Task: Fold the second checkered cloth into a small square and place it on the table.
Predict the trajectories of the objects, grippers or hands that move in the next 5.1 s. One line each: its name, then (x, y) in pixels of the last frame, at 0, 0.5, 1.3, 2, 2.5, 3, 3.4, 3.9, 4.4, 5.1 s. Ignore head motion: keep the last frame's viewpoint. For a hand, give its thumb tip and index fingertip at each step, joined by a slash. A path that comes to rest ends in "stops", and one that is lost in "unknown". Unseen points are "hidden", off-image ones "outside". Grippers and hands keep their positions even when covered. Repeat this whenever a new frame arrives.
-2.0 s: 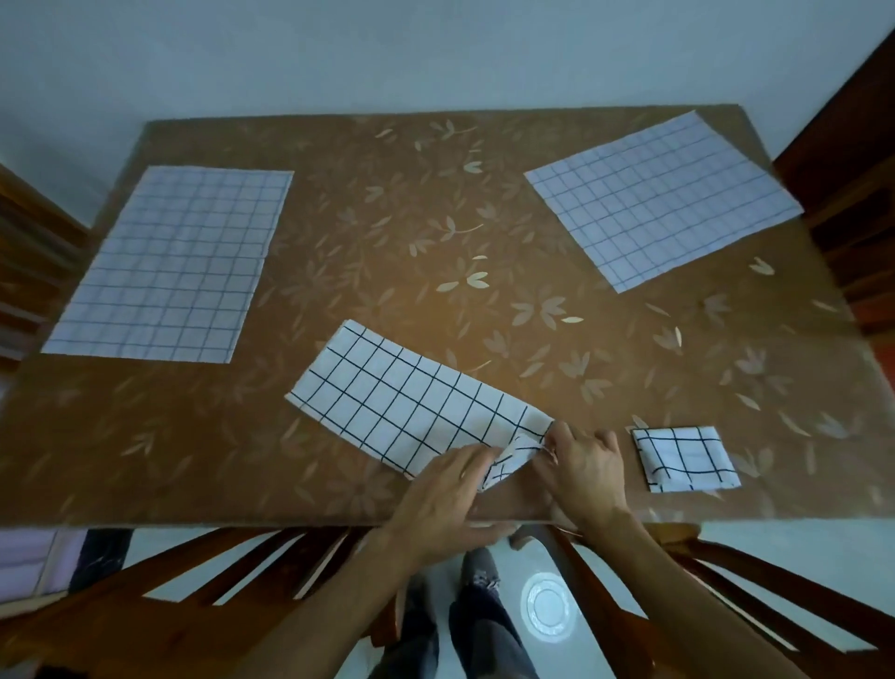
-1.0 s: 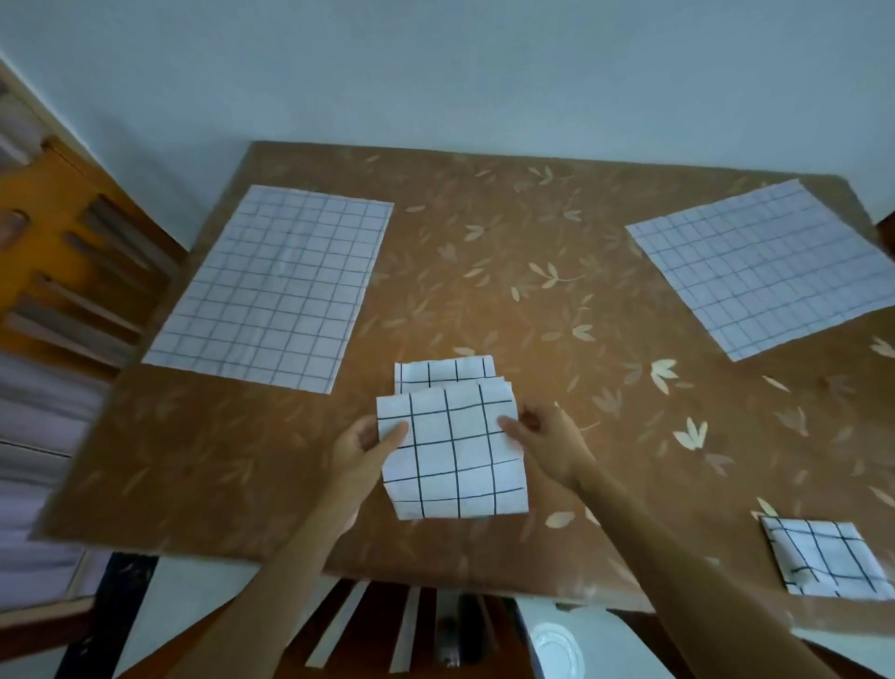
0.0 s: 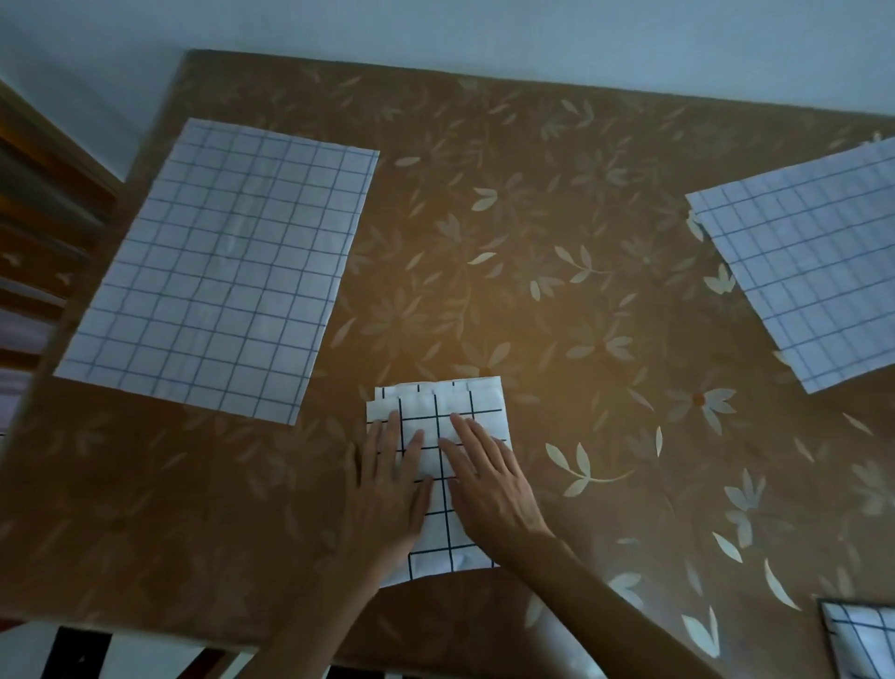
white checkered cloth: (439, 473) (448, 470) (450, 461) (447, 463) (451, 467) (465, 501) (470, 472) (468, 459) stops
left hand: (429, 478)/(415, 435) (435, 452)/(427, 412) (434, 533)/(423, 463) (427, 575)/(417, 539) (455, 563)/(453, 554) (438, 600)/(440, 557) (413, 471)/(408, 457) (414, 452)/(405, 456) (419, 459)/(396, 454) (455, 487)/(449, 437)
right hand: (458, 487)/(448, 441) (453, 460)/(453, 410) (465, 452)/(480, 397) (496, 566)/(490, 527) (500, 565)/(496, 547) (524, 578)/(519, 557) (525, 454)/(534, 456) (529, 445)/(540, 417) (534, 449)/(551, 449) (468, 497)/(466, 446)

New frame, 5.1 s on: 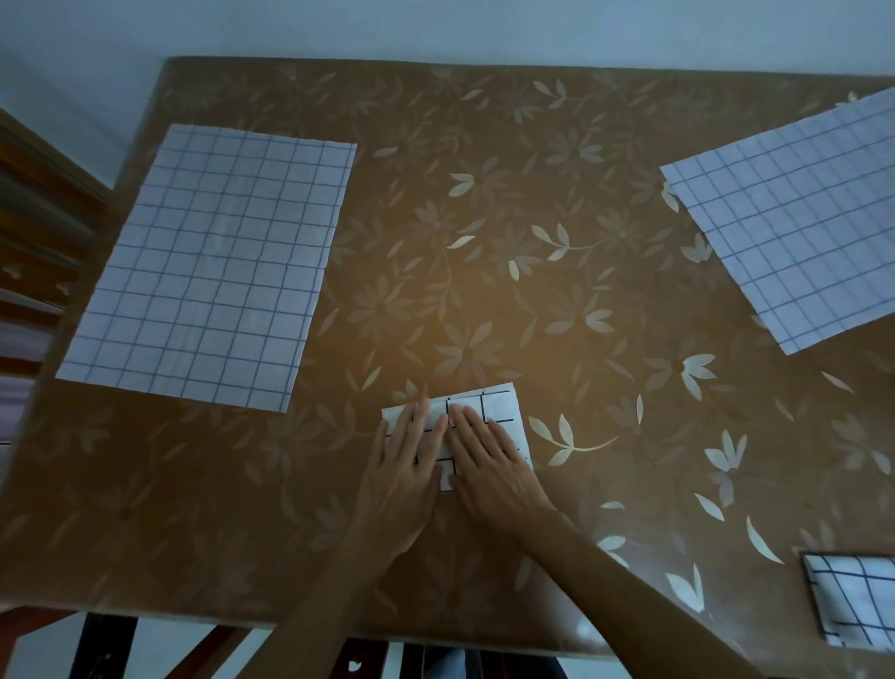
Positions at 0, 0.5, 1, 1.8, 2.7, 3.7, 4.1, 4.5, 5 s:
white checkered cloth: (453, 437) (458, 440) (459, 470) (430, 486) (436, 485) (432, 524) (437, 516) (423, 524) (418, 527)
left hand: (442, 462)/(435, 415) (446, 464)/(415, 411) (455, 450)/(429, 422) (393, 492)/(394, 458) (408, 517)/(411, 474) (389, 502)/(410, 501) (406, 499)/(405, 496) (398, 513)/(398, 501) (397, 547)/(410, 499)
right hand: (456, 472)/(452, 424) (490, 437)/(510, 388) (499, 480)/(498, 498) (476, 513)/(472, 489) (464, 524)/(456, 495) (494, 531)/(460, 522) (463, 517)/(474, 491) (453, 523)/(461, 509) (420, 556)/(430, 503)

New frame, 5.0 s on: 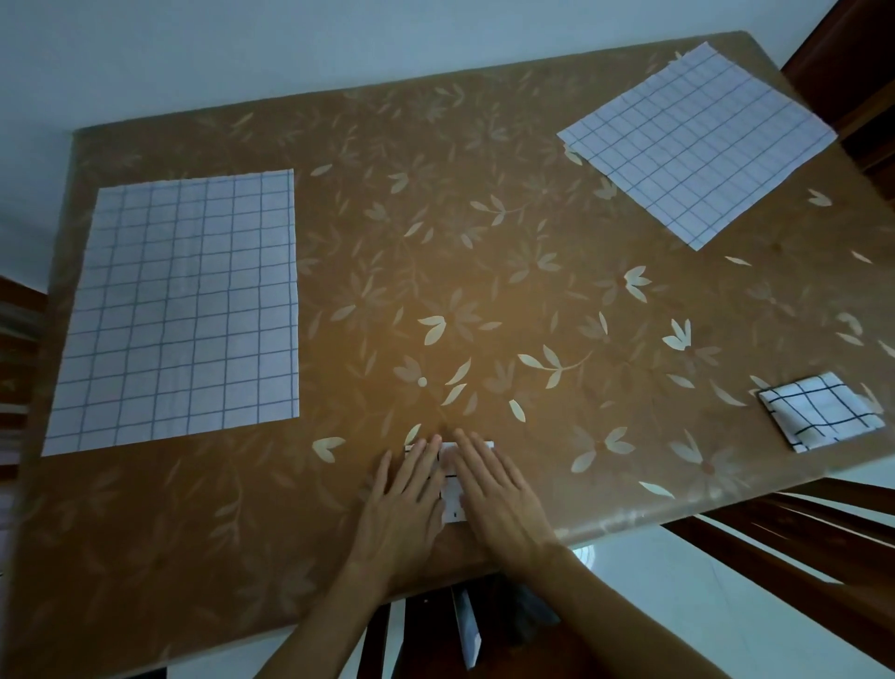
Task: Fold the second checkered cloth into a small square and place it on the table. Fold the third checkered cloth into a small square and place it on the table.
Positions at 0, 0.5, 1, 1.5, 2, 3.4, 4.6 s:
white checkered cloth: (183, 305) (183, 305) (183, 305) (183, 305) (183, 305) (181, 309) (89, 364)
left hand: (441, 498)/(438, 457) (436, 511)/(423, 456) (415, 508)/(396, 458) (276, 644)/(268, 639) outside (170, 446)/(186, 407) (30, 402)/(41, 397)
right hand: (464, 495)/(458, 449) (487, 501)/(500, 449) (471, 494)/(469, 452) (411, 591)/(406, 558) outside (251, 393)/(281, 393) outside/(31, 426)

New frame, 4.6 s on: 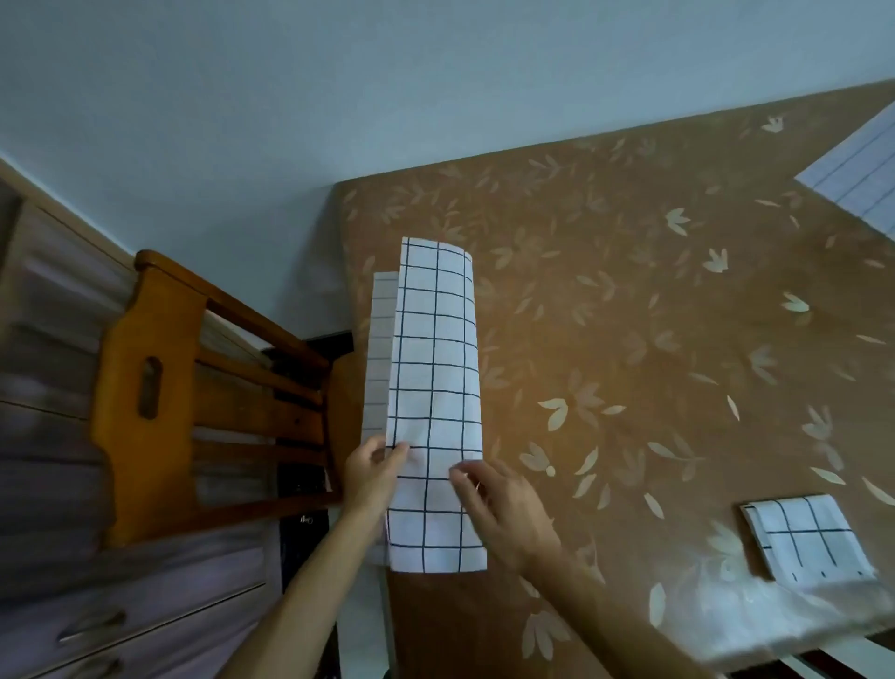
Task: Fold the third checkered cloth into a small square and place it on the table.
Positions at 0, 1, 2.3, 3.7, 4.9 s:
white checkered cloth: (431, 406) (422, 420) (415, 414) (423, 426) (431, 415)
left hand: (406, 444)/(398, 438) (371, 454)/(344, 443) (360, 475)/(358, 486) (354, 521)/(369, 461) (393, 437)/(382, 456)
right hand: (452, 475)/(448, 471) (403, 453)/(400, 405) (395, 374)/(403, 332) (478, 511)/(468, 485) (490, 436)/(481, 434)

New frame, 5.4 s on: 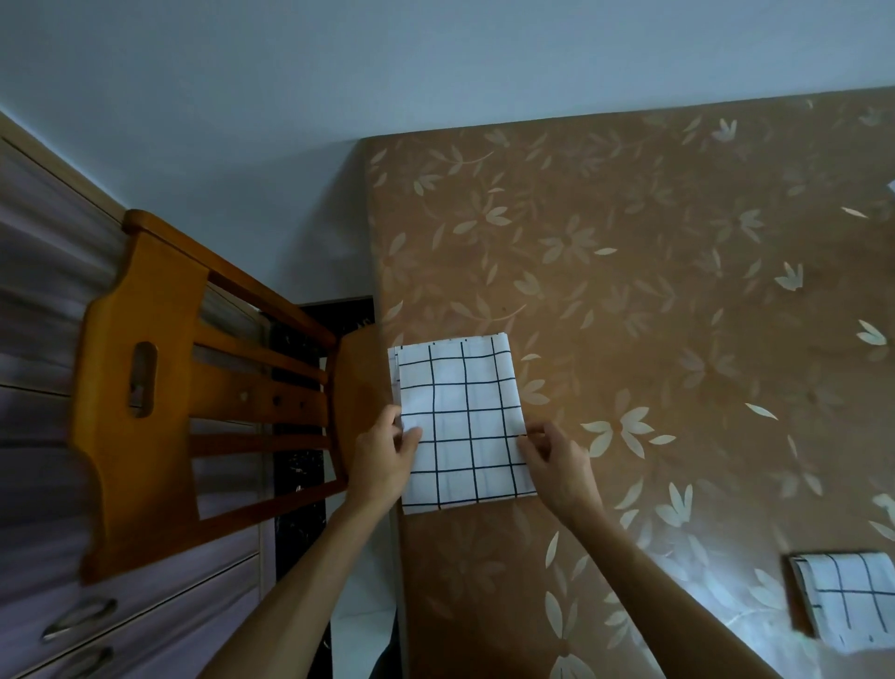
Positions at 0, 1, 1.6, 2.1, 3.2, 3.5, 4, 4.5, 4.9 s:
white checkered cloth: (460, 423) (455, 419) (456, 423) (473, 441) (456, 451) (455, 446) (461, 435) (476, 460) (476, 460)
left hand: (418, 428)/(408, 420) (459, 455)/(444, 405) (463, 503)/(449, 463) (447, 519)/(455, 492) (412, 470)/(409, 481) (411, 459)/(403, 483) (430, 453)/(415, 405) (459, 436)/(429, 404) (457, 448)/(450, 429)
right hand: (521, 437)/(522, 433) (467, 427)/(480, 379) (516, 515)/(505, 475) (546, 506)/(526, 490) (506, 417)/(512, 425) (507, 407)/(516, 418) (506, 398)/(524, 414) (488, 464)/(512, 465) (508, 454)/(499, 446)

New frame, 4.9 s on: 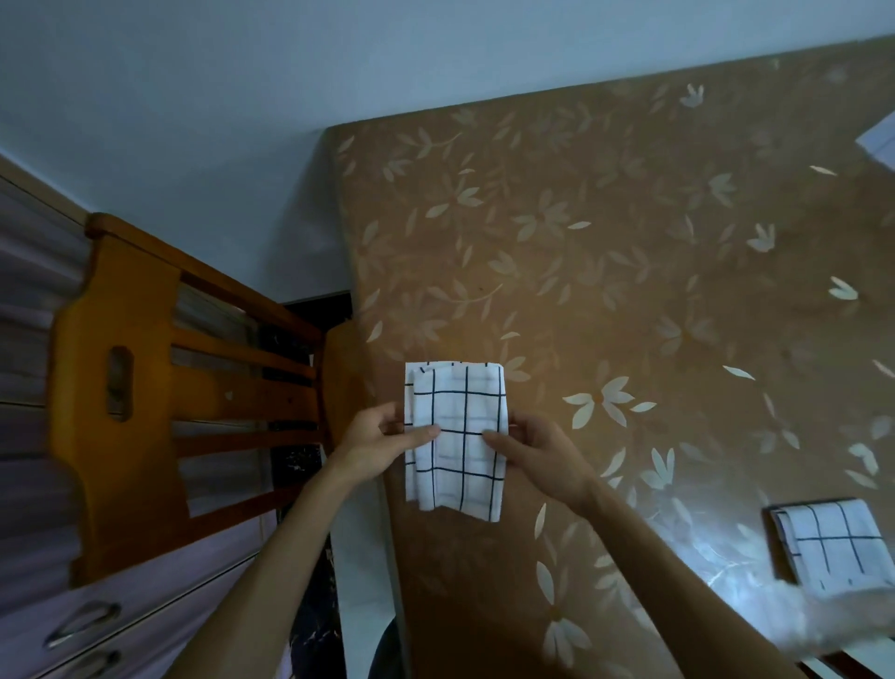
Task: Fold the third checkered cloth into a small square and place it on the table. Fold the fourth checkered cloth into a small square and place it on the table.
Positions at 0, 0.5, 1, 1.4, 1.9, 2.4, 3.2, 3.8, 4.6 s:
white checkered cloth: (456, 438) (474, 462) (499, 484) (491, 448) (436, 352) (421, 336) (424, 344) stops
left hand: (438, 429)/(432, 411) (443, 458)/(441, 426) (440, 453)/(468, 467) (469, 448)/(460, 413) (435, 364)/(413, 345) (427, 365)/(420, 321) (425, 372)/(416, 316) (441, 411)/(440, 397) outside
right hand: (489, 431)/(481, 424) (519, 450)/(501, 439) (543, 437)/(532, 458) (520, 430)/(512, 433) (447, 340)/(452, 331) (426, 372)/(428, 331) (441, 358)/(457, 320) (499, 430)/(501, 424) outside

